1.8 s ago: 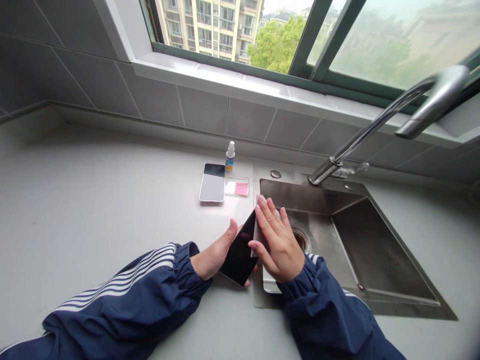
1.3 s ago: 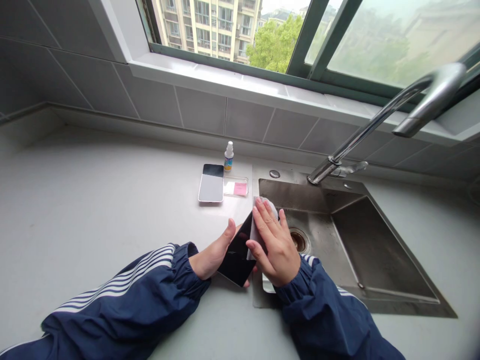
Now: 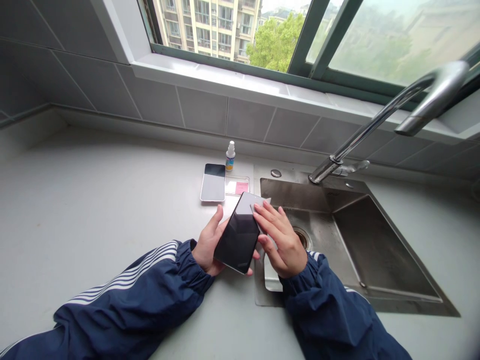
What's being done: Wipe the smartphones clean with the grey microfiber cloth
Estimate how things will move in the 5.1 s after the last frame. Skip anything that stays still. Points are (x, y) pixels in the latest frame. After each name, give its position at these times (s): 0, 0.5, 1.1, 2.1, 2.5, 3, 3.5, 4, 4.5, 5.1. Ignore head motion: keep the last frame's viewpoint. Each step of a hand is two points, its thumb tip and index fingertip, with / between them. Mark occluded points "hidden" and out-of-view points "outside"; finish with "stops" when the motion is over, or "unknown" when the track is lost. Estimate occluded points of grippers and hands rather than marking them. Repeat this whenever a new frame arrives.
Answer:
large white smartphone: (241, 233) (240, 229) (237, 226) (237, 224) (237, 223) (239, 227) (245, 235) (243, 236) (245, 232) (245, 244)
grey microfiber cloth: (260, 212) (251, 220) (240, 245) (238, 250) (236, 251) (241, 238) (251, 223) (262, 211) (242, 232) (268, 212)
left hand: (222, 207)/(256, 214) (223, 206)/(251, 208) (219, 204)/(248, 204) (217, 203)/(248, 203) (216, 203)/(247, 204) (219, 203)/(251, 206) (226, 208)/(255, 210) (226, 208)/(261, 217) (226, 208)/(256, 210) (233, 217)/(262, 217)
right hand: (261, 237)/(253, 215) (258, 249)/(245, 224) (250, 276)/(233, 256) (251, 292)/(233, 258) (249, 298)/(231, 261) (251, 273)/(236, 246) (257, 253)/(246, 227) (267, 236)/(259, 212) (244, 277)/(236, 240) (259, 237)/(263, 205)

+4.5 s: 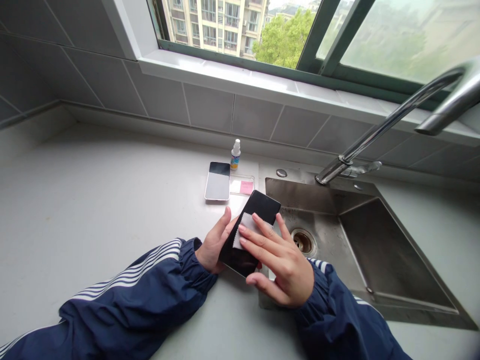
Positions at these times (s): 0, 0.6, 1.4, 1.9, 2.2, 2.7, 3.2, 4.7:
large white smartphone: (250, 233) (250, 245) (251, 247) (245, 229) (246, 234) (248, 241) (247, 233) (247, 233)
grey microfiber cloth: (247, 233) (274, 213) (275, 215) (248, 241) (266, 212) (266, 213) (255, 222) (238, 244)
left hand: (231, 207)/(262, 211) (238, 217)/(267, 218) (242, 220)/(270, 223) (225, 206)/(255, 207) (227, 207)/(257, 209) (237, 213)/(262, 213) (229, 206)/(257, 207) (224, 205)/(259, 209)
right hand: (248, 279)/(241, 241) (265, 239)/(269, 205) (266, 235)/(269, 204) (251, 287)/(240, 251) (262, 241)/(260, 212) (257, 246)/(260, 211) (253, 256)/(248, 224) (236, 296)/(229, 250)

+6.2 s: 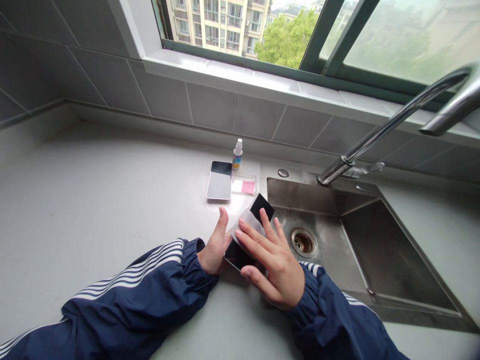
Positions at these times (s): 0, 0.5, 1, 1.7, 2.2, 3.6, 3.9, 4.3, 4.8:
grey microfiber cloth: (246, 228) (252, 225) (232, 248) (242, 235) (238, 243) (254, 223) (255, 221) (262, 213) (267, 213)
left hand: (226, 208)/(265, 216) (227, 207)/(267, 212) (224, 205)/(259, 211) (223, 205)/(259, 210) (224, 205)/(259, 209) (247, 223)/(255, 203) (248, 225)/(253, 203) (240, 219)/(257, 206) (237, 209)/(261, 208)
right hand: (243, 272)/(236, 235) (250, 255)/(245, 225) (235, 302)/(224, 257) (237, 287)/(232, 241) (236, 296)/(229, 245) (249, 259)/(244, 228) (257, 255)/(254, 223) (255, 252)/(250, 222) (256, 248)/(254, 216)

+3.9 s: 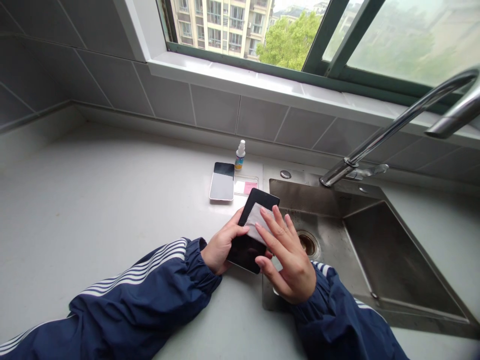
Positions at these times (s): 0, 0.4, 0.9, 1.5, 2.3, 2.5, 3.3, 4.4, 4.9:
large white smartphone: (252, 230) (254, 234) (254, 240) (253, 232) (251, 233) (251, 234) (250, 232) (253, 235) (251, 228)
grey microfiber cloth: (258, 222) (264, 214) (269, 214) (247, 247) (254, 234) (251, 251) (261, 229) (271, 214) (241, 240)
left hand: (251, 226)/(256, 203) (243, 219)/(260, 206) (239, 210)/(264, 208) (227, 204)/(259, 208) (224, 203)/(259, 207) (224, 202)/(261, 208) (226, 204)/(256, 203) (251, 222)/(268, 216) (252, 221)/(265, 214)
right hand: (260, 256)/(257, 223) (258, 253)/(253, 223) (258, 249)/(257, 217) (240, 292)/(227, 261) (249, 278)/(241, 243) (249, 304)/(236, 264) (258, 266)/(249, 240) (254, 260)/(261, 219) (241, 296)/(230, 253)

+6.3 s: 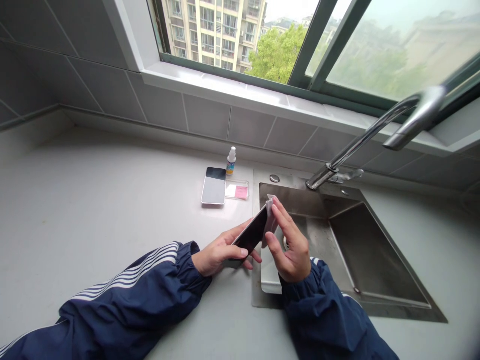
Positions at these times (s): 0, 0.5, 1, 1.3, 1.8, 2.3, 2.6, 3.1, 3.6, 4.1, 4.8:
large white smartphone: (251, 236) (251, 240) (240, 248) (232, 243) (234, 244) (242, 250) (241, 248) (236, 239) (235, 237) (231, 232) (231, 238)
grey microfiber cloth: (269, 219) (277, 225) (269, 232) (255, 230) (256, 222) (263, 215) (259, 213) (253, 218) (247, 227) (241, 230) (231, 250)
left hand: (250, 253)/(262, 219) (250, 236)/(256, 222) (245, 226)/(252, 239) (235, 217)/(243, 255) (234, 218)/(260, 252) (239, 221)/(267, 242) (230, 214)/(263, 236) (224, 210)/(253, 219) (223, 208)/(251, 215) (220, 207)/(247, 213) (217, 206)/(251, 217)
right hand: (270, 235)/(273, 207) (281, 219)/(281, 206) (276, 219)/(262, 203) (264, 219)/(256, 204) (260, 215)/(254, 202) (270, 221)/(260, 209) (263, 226)/(255, 210) (251, 237)/(244, 219) (248, 246)/(238, 235) (239, 264)/(228, 249) (226, 294)/(215, 264)

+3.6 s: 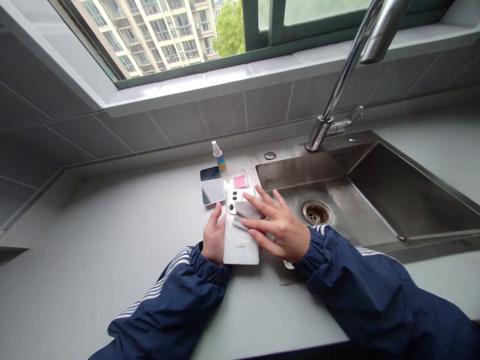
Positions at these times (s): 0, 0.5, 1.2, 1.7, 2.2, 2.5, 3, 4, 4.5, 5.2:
large white smartphone: (241, 226) (238, 223) (239, 228) (240, 230) (242, 231) (240, 231) (242, 228) (245, 234) stops
grey microfiber cloth: (248, 213) (242, 217) (238, 240) (244, 220) (246, 219) (240, 242) (246, 218) (240, 232) (242, 230) (243, 227)
right hand: (255, 231)/(243, 224) (249, 250)/(235, 240) (243, 282)/(227, 257) (249, 247)/(237, 226) (251, 238)/(239, 221) (245, 277)/(230, 252) (251, 238)/(242, 215) (244, 260)/(229, 230) (244, 258)/(230, 228) (247, 251)/(233, 225)

